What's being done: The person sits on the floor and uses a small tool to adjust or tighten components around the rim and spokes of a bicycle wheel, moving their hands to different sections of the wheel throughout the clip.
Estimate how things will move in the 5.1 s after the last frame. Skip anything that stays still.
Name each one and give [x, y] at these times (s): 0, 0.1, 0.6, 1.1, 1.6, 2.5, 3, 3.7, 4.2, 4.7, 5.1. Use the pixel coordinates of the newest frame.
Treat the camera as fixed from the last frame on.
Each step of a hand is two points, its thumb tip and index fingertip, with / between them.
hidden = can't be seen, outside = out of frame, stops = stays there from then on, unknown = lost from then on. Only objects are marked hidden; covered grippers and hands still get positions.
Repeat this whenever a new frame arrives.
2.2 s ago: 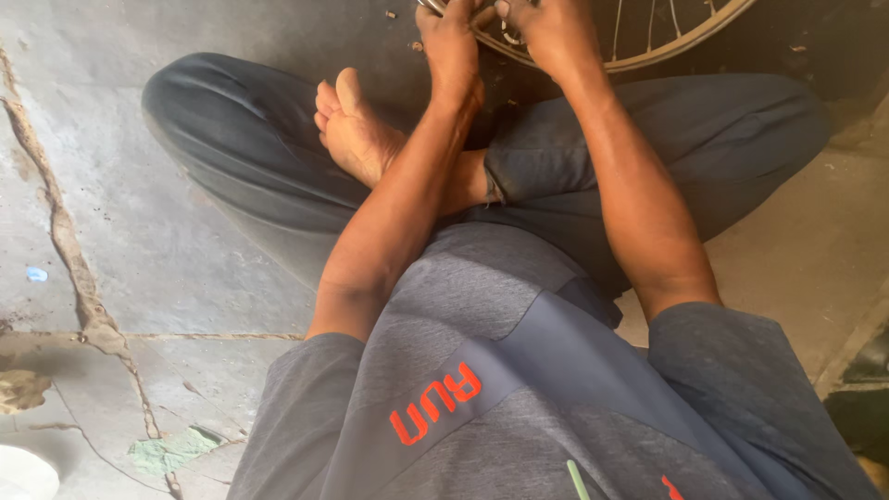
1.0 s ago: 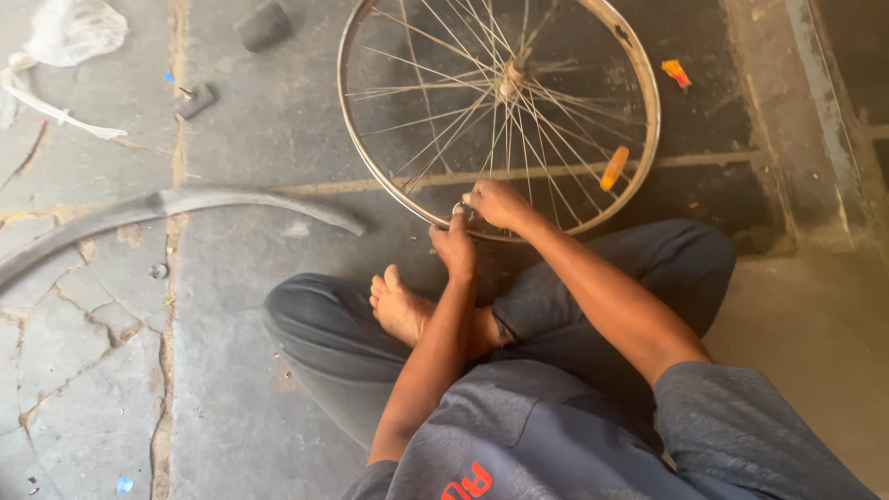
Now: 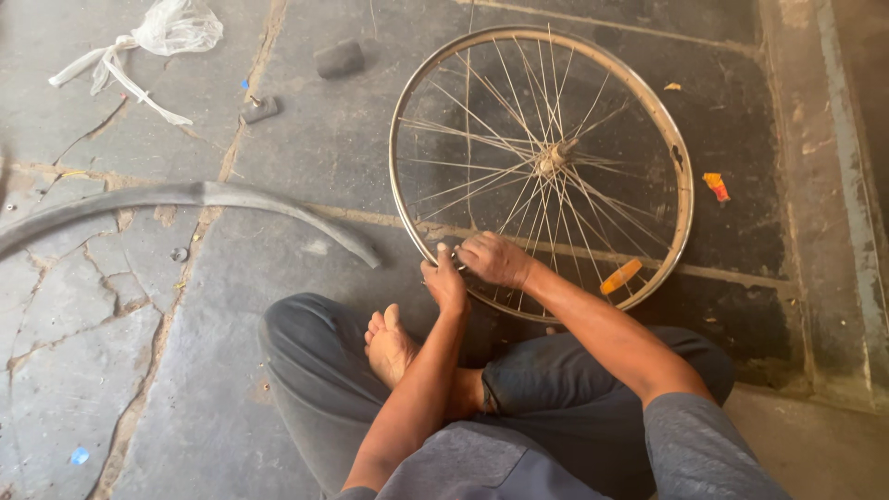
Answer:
spoked bicycle wheel with orange reflector: [542, 169] [538, 171] [525, 171] [517, 168] [527, 169] [529, 167] [528, 168] [524, 177] [543, 279] [548, 302] [552, 286]
small round metal spoke wrench: [458, 258] [456, 258] [465, 262] [458, 253] [459, 264] [469, 275] [463, 277] [473, 280] [473, 280] [472, 287] [481, 280]
right hand: [467, 259]/[461, 251] [464, 259]/[462, 253] [462, 262]/[470, 269] [455, 250]/[455, 253] [457, 262]/[466, 260] [473, 297]/[474, 274] [460, 291]/[474, 273] [464, 299]/[476, 275] [463, 299]/[474, 273] [466, 305]/[479, 280] [470, 289]/[479, 283]

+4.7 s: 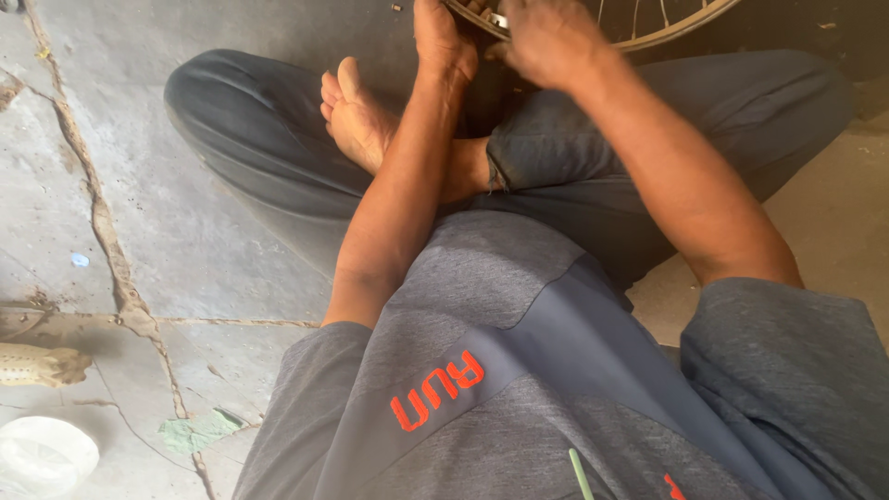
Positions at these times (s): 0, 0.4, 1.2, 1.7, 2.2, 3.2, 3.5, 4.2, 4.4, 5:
spoked bicycle wheel with orange reflector: [625, 14] outside [547, 6] [541, 5] outside outside outside outside outside outside
small round metal spoke wrench: [499, 21] [509, 1] outside outside [557, 2] [514, 43] [512, 46] [526, 106] stops
right hand: [493, 57]/[508, 6] [496, 35]/[510, 17] [572, 5]/[576, 8] outside/[562, 8] outside outside [525, 7]/[517, 7] [519, 36]/[518, 27] [516, 34]/[520, 21] [485, 47]/[531, 57]

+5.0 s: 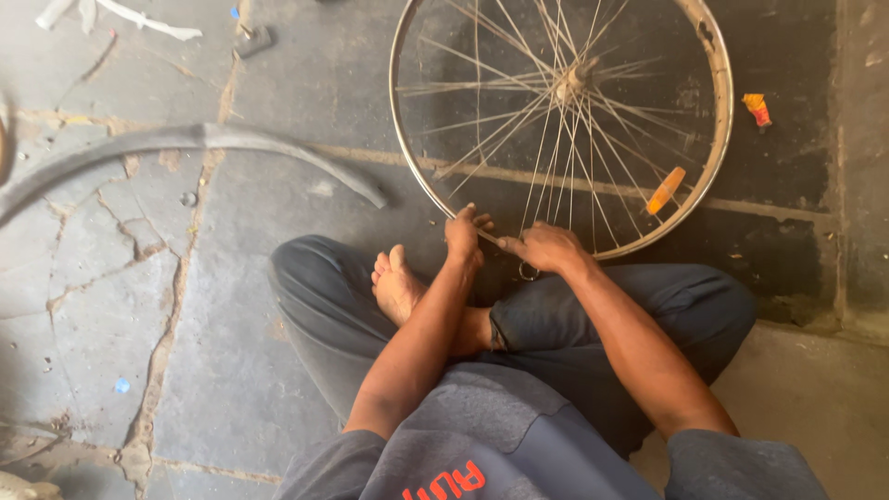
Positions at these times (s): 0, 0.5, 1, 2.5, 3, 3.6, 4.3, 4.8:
spoked bicycle wheel with orange reflector: [563, 97] [560, 97] [570, 70] [572, 71] [531, 64] [533, 55] [483, 84] [483, 84]
small round metal spoke wrench: [528, 269] [528, 269] [528, 269] [529, 244] [526, 231] [522, 218] [619, 161] [702, 113]
left hand: [471, 206]/[473, 207] [471, 199]/[468, 206] [496, 191]/[509, 216] [507, 187]/[531, 212] [491, 161]/[504, 175] [491, 160]/[494, 170] [372, 133]/[369, 127] [421, 184]/[421, 164]
right hand: [498, 239]/[529, 253] [516, 215]/[528, 204] [627, 354]/[614, 362] [515, 272]/[527, 270] [510, 252]/[525, 226] [515, 230]/[526, 213] [627, 170]/[622, 163] [718, 105]/[703, 91]

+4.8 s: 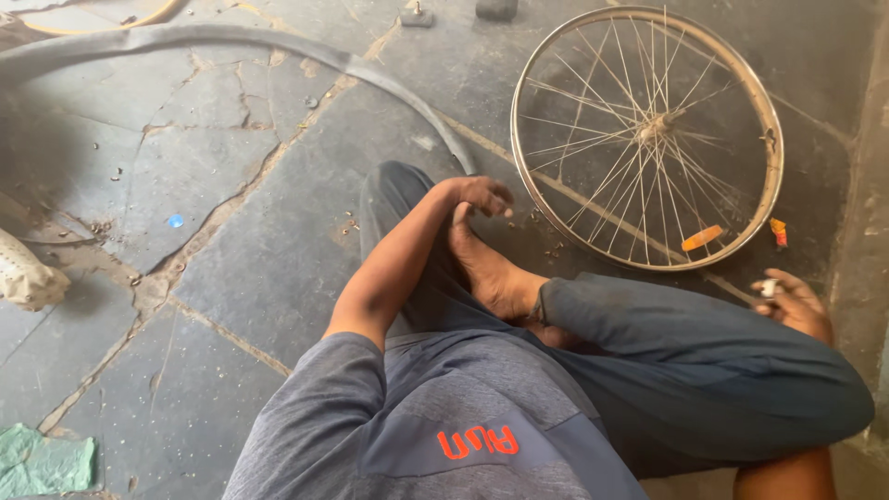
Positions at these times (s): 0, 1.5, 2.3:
small round metal spoke wrench: [768, 289] hidden [811, 376]
left hand: [504, 214]/[509, 200] [555, 196]/[547, 212] [524, 197]/[525, 172]
right hand: [784, 290]/[776, 273] [509, 212]/[524, 179] [761, 359]/[767, 351]

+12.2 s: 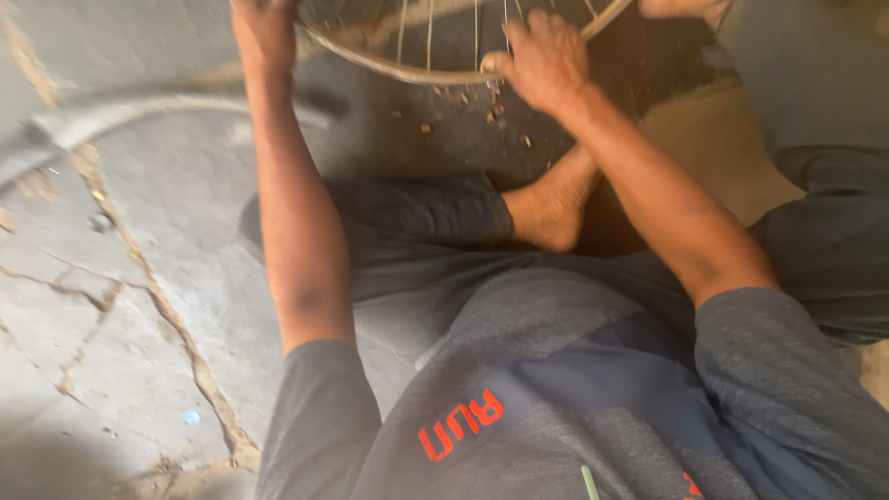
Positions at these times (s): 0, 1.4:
spoked bicycle wheel with orange reflector: [451, 25] outside
small round metal spoke wrench: [490, 69] [479, 47]
right hand: [492, 59]/[516, 38] [466, 78]/[478, 51]

